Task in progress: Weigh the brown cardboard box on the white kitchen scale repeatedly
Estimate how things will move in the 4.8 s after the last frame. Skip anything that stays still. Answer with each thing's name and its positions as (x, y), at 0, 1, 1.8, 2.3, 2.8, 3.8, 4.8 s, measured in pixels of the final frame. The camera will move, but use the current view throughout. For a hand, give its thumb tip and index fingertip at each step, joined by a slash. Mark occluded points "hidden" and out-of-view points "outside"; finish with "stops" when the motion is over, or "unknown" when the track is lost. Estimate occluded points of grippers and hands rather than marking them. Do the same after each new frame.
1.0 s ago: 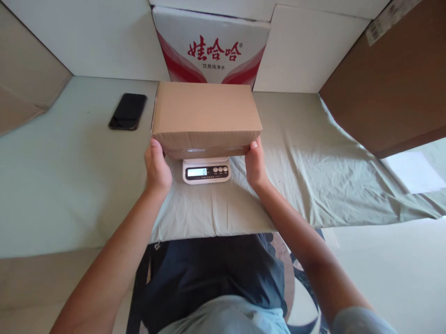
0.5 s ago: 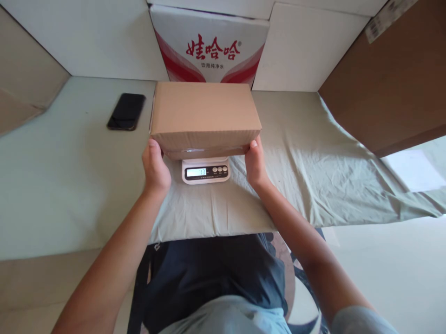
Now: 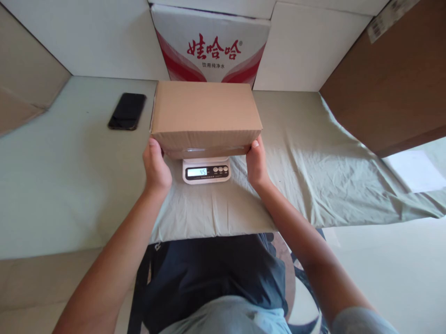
left hand: (142, 139)/(171, 135) (119, 133)/(165, 117) (117, 135)/(164, 116) (115, 142)/(161, 115) (118, 143)/(162, 115) (125, 139)/(168, 126) (126, 140)/(169, 126)
right hand: (252, 137)/(238, 122) (264, 131)/(247, 120) (261, 132)/(241, 119) (261, 131)/(242, 120) (261, 130)/(240, 119) (255, 131)/(236, 121) (258, 135)/(238, 118)

